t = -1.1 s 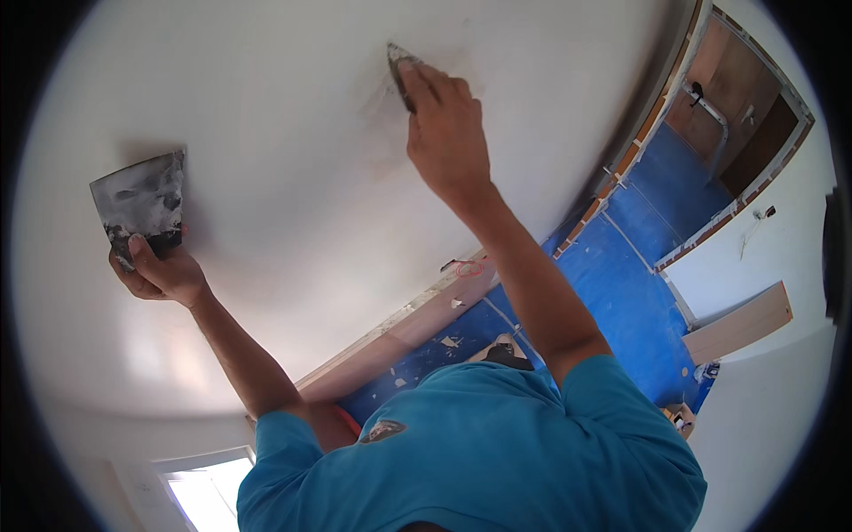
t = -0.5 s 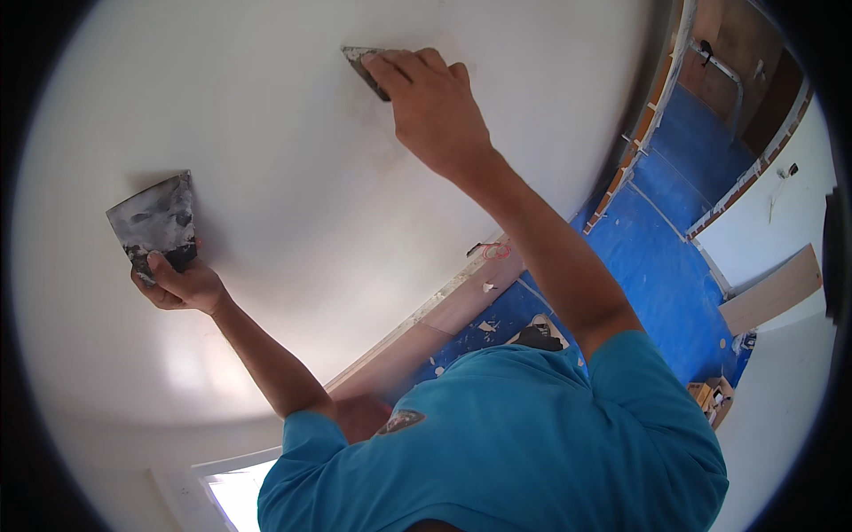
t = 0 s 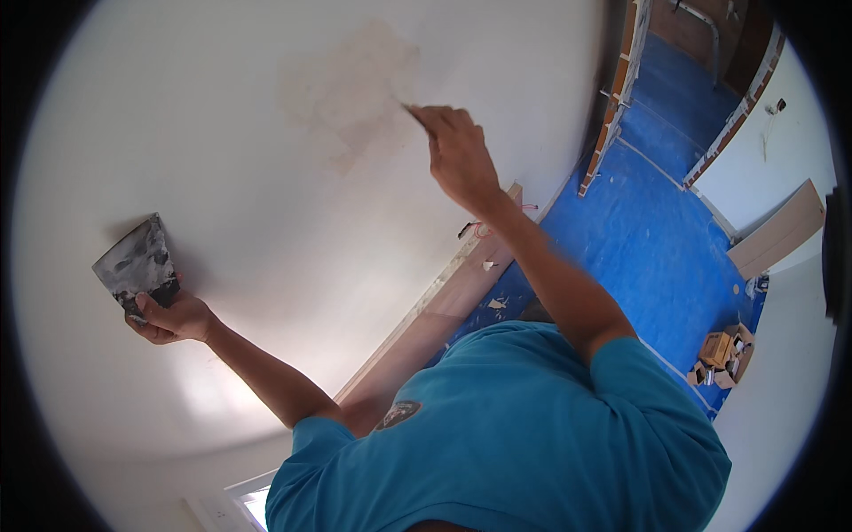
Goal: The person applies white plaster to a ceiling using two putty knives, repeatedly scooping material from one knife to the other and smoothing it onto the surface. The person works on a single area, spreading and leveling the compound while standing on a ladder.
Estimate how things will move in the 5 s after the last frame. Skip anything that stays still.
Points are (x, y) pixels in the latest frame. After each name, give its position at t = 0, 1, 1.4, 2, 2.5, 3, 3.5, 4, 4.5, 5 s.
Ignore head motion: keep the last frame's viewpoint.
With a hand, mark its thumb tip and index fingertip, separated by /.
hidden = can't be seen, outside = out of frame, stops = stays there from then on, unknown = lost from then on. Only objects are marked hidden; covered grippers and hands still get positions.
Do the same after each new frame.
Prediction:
wide metal putty knife: (138, 267) (138, 268) (139, 267) (140, 267) (140, 264) (141, 266) (418, 280) (463, 256) (282, 253) (42, 198)
smaller metal putty knife: (417, 116) (380, 177) (369, 118) (367, 95) (385, 67) (361, 247) (454, 192) (480, 226) (484, 130) hidden
left hand: (138, 295)/(140, 290) (138, 295)/(130, 299) (142, 298)/(141, 296) (145, 295)/(129, 298) (144, 293)/(140, 292) (145, 292)/(140, 292) (398, 292)/(411, 285) (438, 259)/(454, 248) (289, 272)/(271, 263) (34, 221)/(41, 210)
right hand: (434, 139)/(411, 109) (406, 189)/(392, 155) (388, 155)/(373, 114) (389, 131)/(370, 95) (411, 95)/(383, 64) (384, 249)/(362, 230) (473, 204)/(456, 192) (532, 232)/(504, 228) (493, 122)/(490, 130) unknown

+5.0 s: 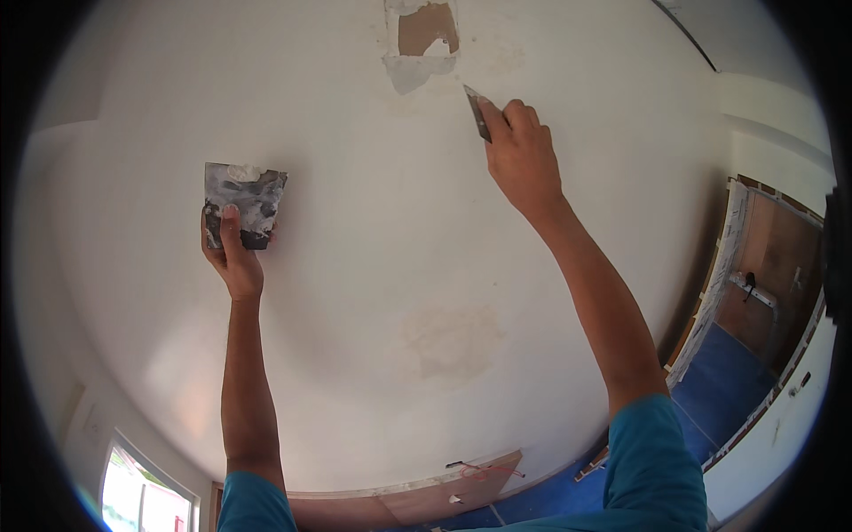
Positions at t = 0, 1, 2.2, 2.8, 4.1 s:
smaller metal putty knife: (479, 113) (465, 64) (485, 45) (498, 44) (496, 29)
right hand: (495, 141)/(480, 107) (499, 82)/(465, 55) (499, 56)/(494, 46) (490, 36)/(501, 38) (493, 16)/(494, 21)

